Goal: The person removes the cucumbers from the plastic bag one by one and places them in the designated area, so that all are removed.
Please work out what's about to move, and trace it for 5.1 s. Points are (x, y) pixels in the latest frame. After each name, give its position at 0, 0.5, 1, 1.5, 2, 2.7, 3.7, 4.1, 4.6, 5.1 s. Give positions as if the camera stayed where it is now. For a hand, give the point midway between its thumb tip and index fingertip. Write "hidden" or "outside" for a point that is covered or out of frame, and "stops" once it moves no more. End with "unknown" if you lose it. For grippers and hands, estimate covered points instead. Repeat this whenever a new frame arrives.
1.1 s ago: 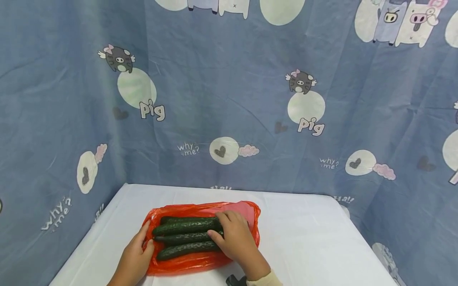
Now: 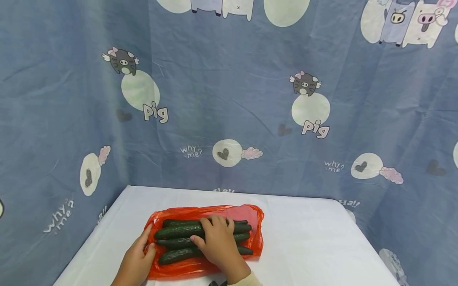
dark green cucumber: (203, 230) (202, 230) (203, 230) (203, 230) (204, 230) (212, 223) (235, 226) (243, 227) (254, 227) (264, 231)
right hand: (189, 228) (190, 229) (191, 229) (192, 229) (193, 227) (201, 222) (224, 225) (231, 224) (242, 225) (252, 229)

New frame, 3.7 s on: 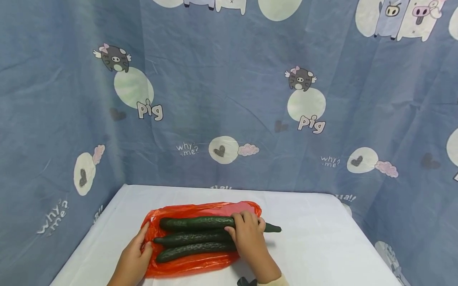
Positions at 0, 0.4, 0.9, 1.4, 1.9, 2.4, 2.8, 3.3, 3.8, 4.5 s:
dark green cucumber: (232, 222) (241, 223) (252, 224) (262, 227) (274, 228) (289, 230) (301, 229) (308, 232) (310, 237) (310, 239)
right hand: (221, 222) (229, 221) (240, 222) (249, 226) (261, 228) (276, 228) (286, 227) (291, 229) (292, 234) (292, 236)

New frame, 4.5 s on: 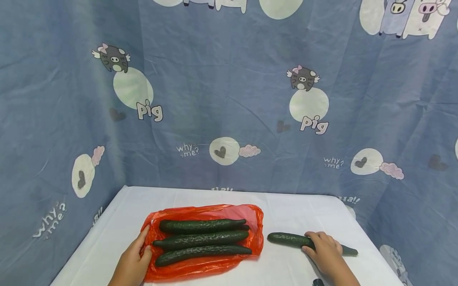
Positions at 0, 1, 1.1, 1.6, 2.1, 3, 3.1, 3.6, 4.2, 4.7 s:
right hand: (294, 240) (289, 230) (285, 229) (249, 229) (216, 229) (185, 240) (185, 241) (187, 244) (190, 243) (191, 244)

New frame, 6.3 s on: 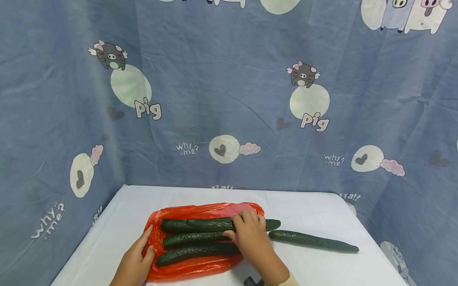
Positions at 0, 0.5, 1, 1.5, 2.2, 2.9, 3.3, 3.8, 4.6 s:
dark green cucumber: (231, 225) (253, 231) (269, 238) (285, 239) (308, 243) (317, 249) stops
right hand: (222, 229) (239, 231) (257, 239) (272, 241) (292, 243) (299, 248) (298, 249) (297, 247) (287, 245)

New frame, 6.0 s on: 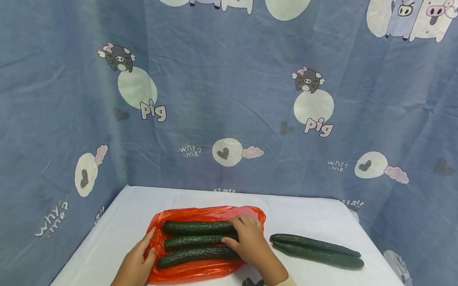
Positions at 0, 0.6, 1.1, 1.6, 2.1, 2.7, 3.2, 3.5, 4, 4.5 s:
dark green cucumber: (205, 228) (205, 228) (205, 228) (205, 229) (205, 229) (206, 229) (206, 228) (208, 230) (221, 236) (249, 244)
right hand: (218, 230) (201, 227) (189, 229) (190, 229) (191, 229) (192, 230) (193, 229) (195, 231) (207, 237) (235, 242)

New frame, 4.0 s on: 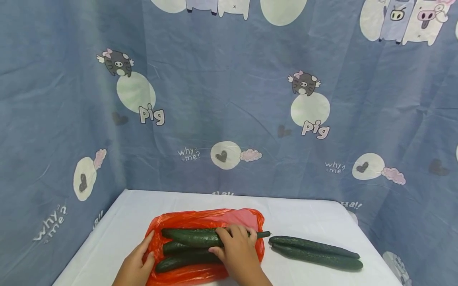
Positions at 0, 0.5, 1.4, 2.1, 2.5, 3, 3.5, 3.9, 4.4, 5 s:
dark green cucumber: (220, 238) (248, 246) (292, 248) (313, 257) (318, 262) (317, 267) stops
left hand: (149, 240) (148, 239) (146, 237) (146, 237) (147, 236) (147, 234) (146, 235) (149, 233) (154, 227) (151, 228)
right hand: (206, 240) (233, 244) (273, 244) (295, 255) (301, 260) (301, 267) (303, 269) (301, 262) (284, 250) (233, 237)

